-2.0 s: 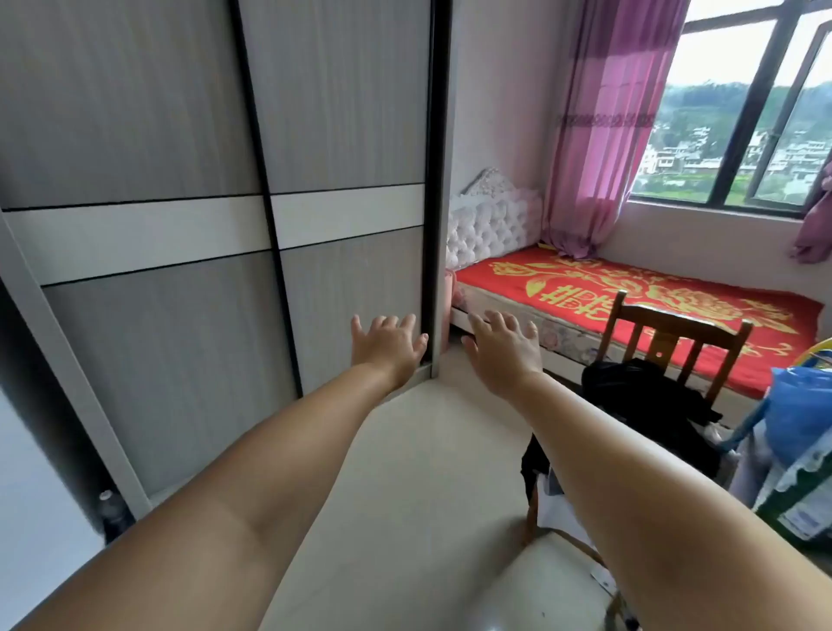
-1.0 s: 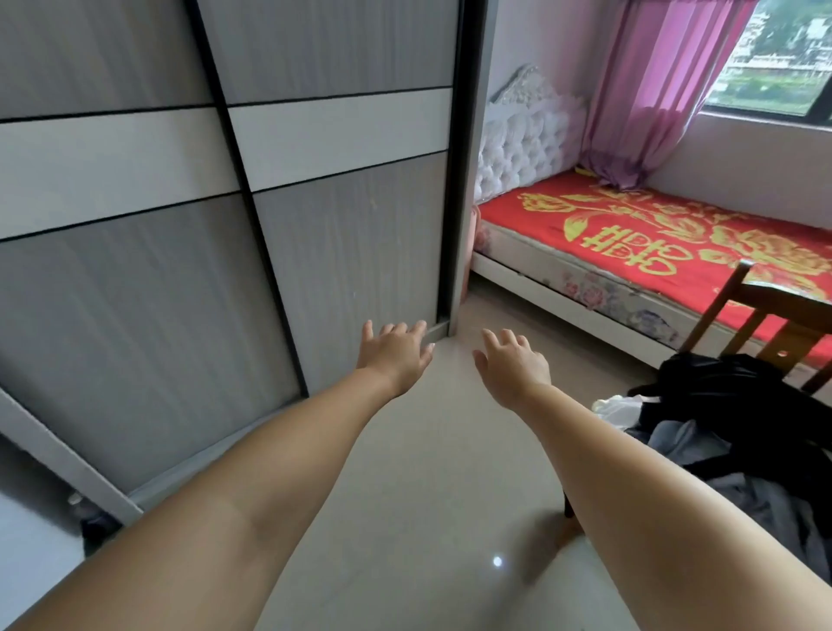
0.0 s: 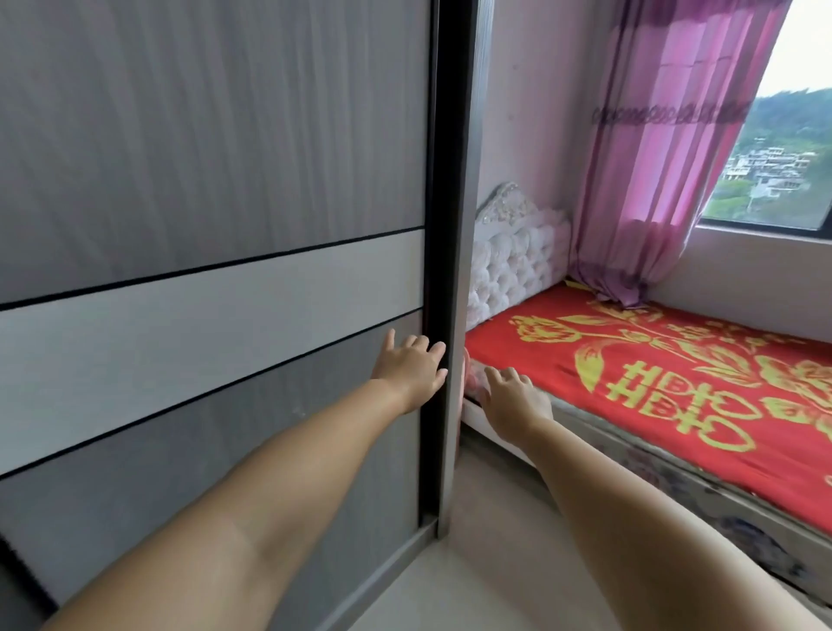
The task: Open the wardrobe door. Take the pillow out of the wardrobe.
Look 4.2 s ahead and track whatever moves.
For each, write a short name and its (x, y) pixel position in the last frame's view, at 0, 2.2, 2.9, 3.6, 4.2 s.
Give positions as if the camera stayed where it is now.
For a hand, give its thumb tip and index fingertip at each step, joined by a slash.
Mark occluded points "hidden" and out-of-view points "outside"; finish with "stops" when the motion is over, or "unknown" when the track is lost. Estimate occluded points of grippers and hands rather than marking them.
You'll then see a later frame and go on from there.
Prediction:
gray sliding wardrobe door with white stripe: (241, 312) (100, 304) outside outside outside
left hand: (442, 367)/(436, 346) (270, 305)/(248, 279) (104, 352)/(90, 325) (102, 354)/(73, 349) (291, 327)/(291, 314)
right hand: (479, 383)/(487, 364) (284, 321)/(280, 313) (122, 374)/(108, 364) (101, 380)/(109, 375) (331, 319)/(327, 301)

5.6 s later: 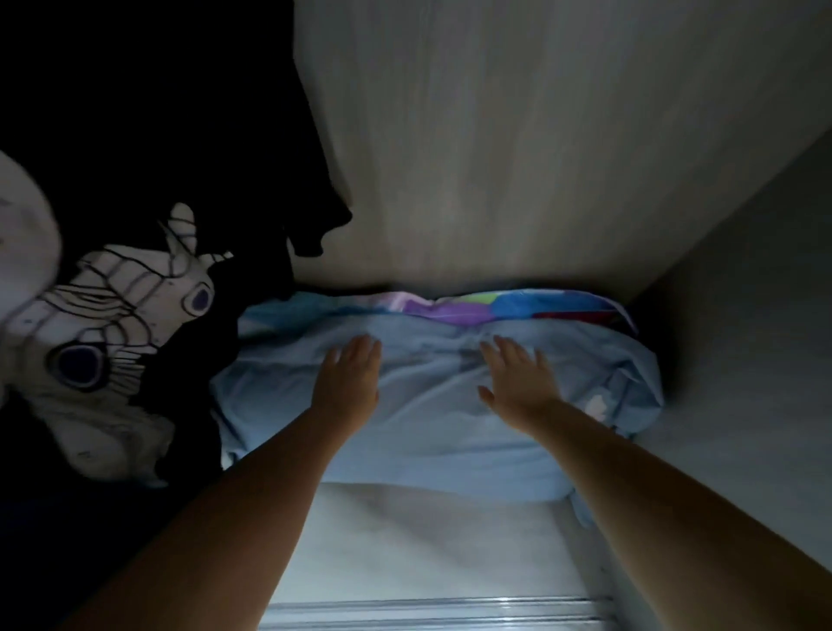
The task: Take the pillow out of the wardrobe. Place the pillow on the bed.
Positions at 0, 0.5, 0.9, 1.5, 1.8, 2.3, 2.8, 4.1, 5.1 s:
plain blue pillow: (435, 403) (426, 439) (438, 486) outside outside hidden hidden hidden hidden
left hand: (371, 386)/(372, 335) (371, 438)/(364, 390) (327, 498)/(344, 480) (630, 611)/(634, 583) unknown
right hand: (477, 381)/(485, 334) (456, 442)/(469, 396) (468, 493)/(474, 469) outside unknown

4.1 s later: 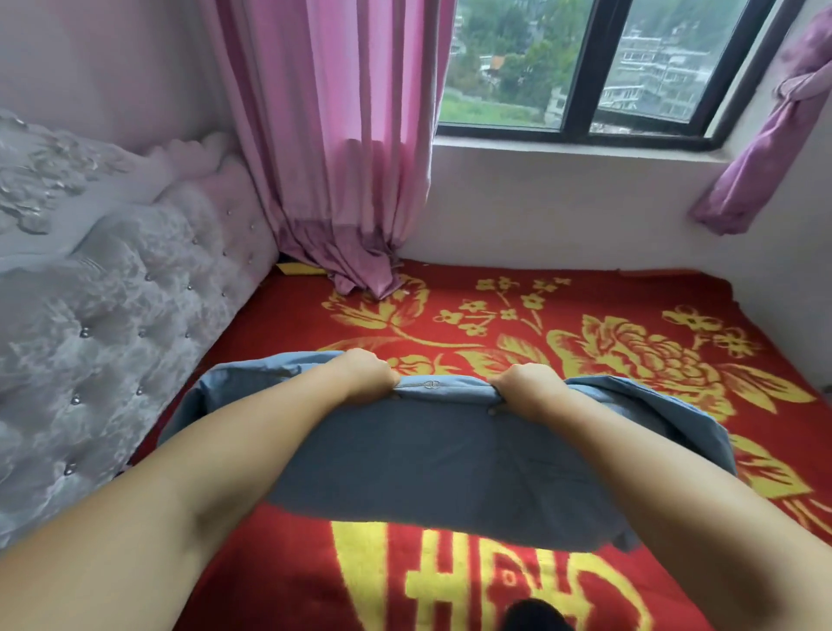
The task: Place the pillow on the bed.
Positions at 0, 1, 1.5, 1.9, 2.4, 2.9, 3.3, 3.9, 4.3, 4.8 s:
plain blue pillow: (449, 455) (446, 302) (357, 285) (412, 259) (397, 237) (325, 235) (315, 239) (296, 273) (306, 270) (311, 274)
left hand: (378, 378)/(380, 381) (383, 279)/(386, 286) (302, 258)/(310, 263) (362, 228)/(362, 234) (352, 228)/(346, 233) (288, 228)/(281, 241) (268, 224)/(262, 237) (281, 308)/(258, 307) (278, 315)/(268, 334) (282, 293)/(262, 298)
right hand: (489, 406)/(498, 391) (460, 273)/(460, 271) (375, 260)/(379, 258) (426, 225)/(429, 224) (397, 210)/(396, 206) (322, 202)/(322, 198) (295, 202)/(291, 199) (309, 276)/(294, 270) (329, 265)/(320, 257) (323, 255)/(312, 253)

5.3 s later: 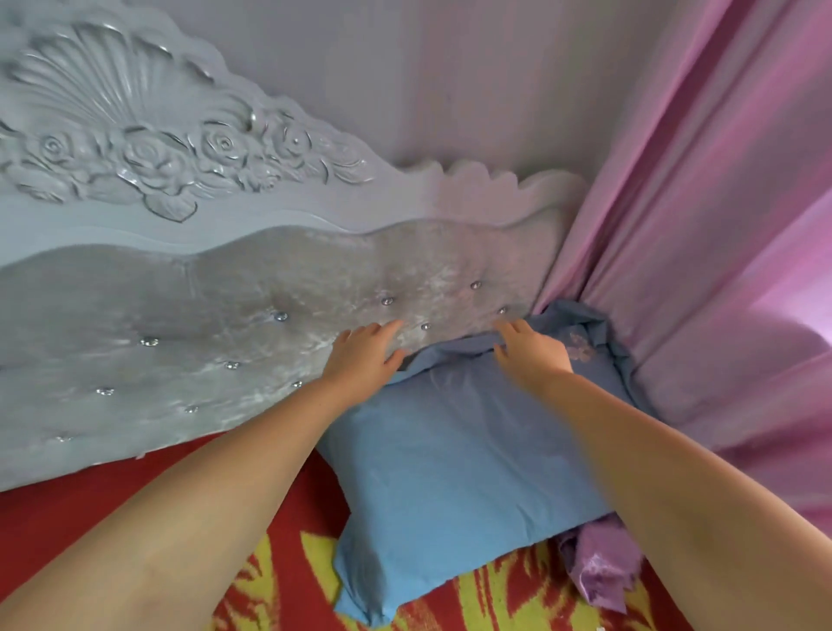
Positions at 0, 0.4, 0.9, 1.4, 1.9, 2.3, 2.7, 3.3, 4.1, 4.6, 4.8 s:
left hand: (401, 348)/(399, 319) (365, 309)/(372, 274) (479, 291)/(488, 259) (691, 477)/(682, 430) (337, 513)/(331, 466) (113, 608)/(134, 558) (275, 589)/(297, 542) outside outside outside outside
right hand: (500, 340)/(497, 321) (464, 301)/(466, 281) (601, 335)/(609, 317) outside (487, 557)/(492, 505) (196, 622)/(230, 580) outside/(373, 600) outside outside outside outside

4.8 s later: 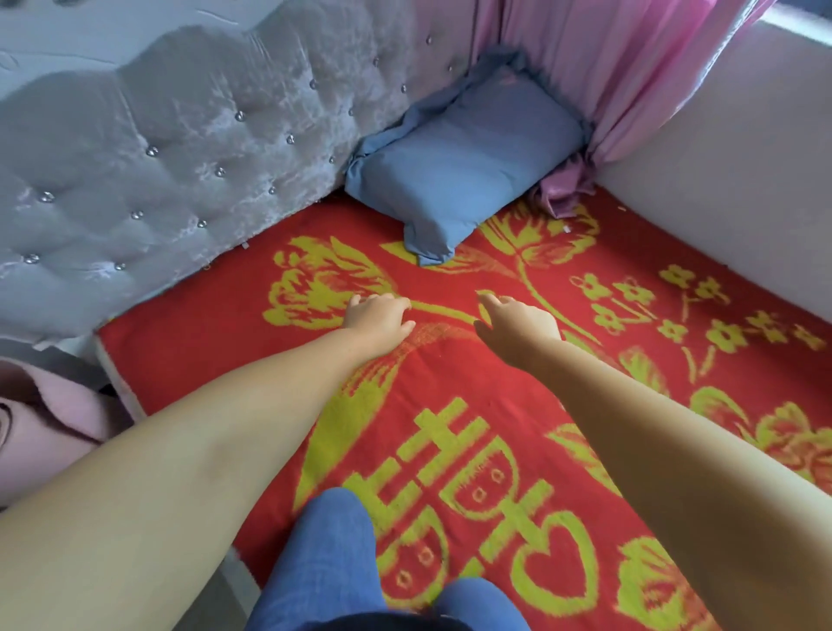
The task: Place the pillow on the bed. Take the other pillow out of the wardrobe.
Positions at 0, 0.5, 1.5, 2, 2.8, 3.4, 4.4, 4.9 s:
left hand: (412, 317)/(404, 306) (328, 423)/(317, 406) outside outside outside outside outside unknown
right hand: (477, 314)/(483, 296) (414, 403)/(411, 379) outside outside outside outside outside outside

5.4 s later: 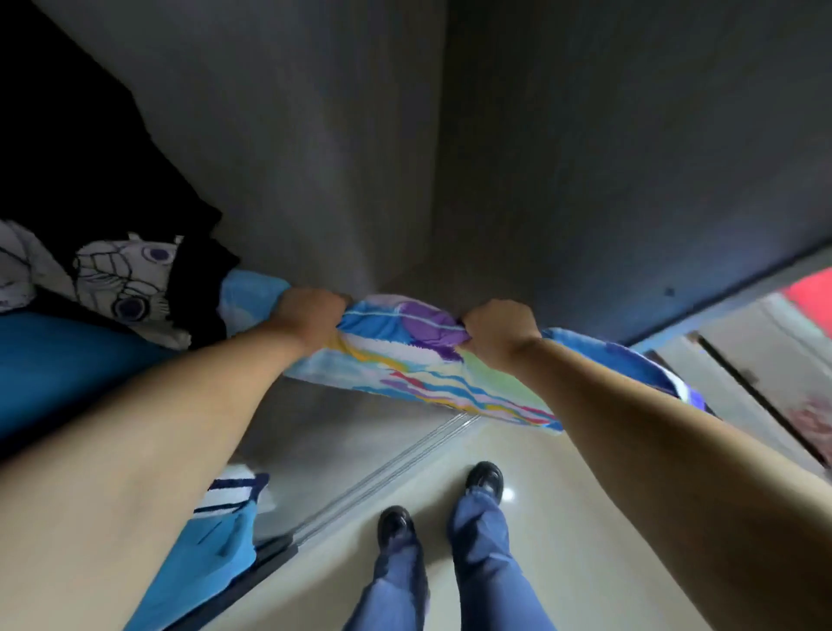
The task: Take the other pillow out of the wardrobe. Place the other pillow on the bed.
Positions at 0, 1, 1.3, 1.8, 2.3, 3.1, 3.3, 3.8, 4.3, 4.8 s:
multicolored feather-print pillow: (422, 362) outside outside outside outside (803, 180) (786, 195) (821, 140) (789, 137) (798, 123)
left hand: (339, 321)/(339, 317) outside outside outside outside (777, 138)/(768, 115) (766, 144)/(748, 117) (825, 60)/(800, 64) (734, 109)/(706, 93) (745, 104)/(734, 79)
right hand: (453, 338)/(464, 327) outside outside outside outside outside outside outside (824, 171)/(827, 196) (817, 174)/outside

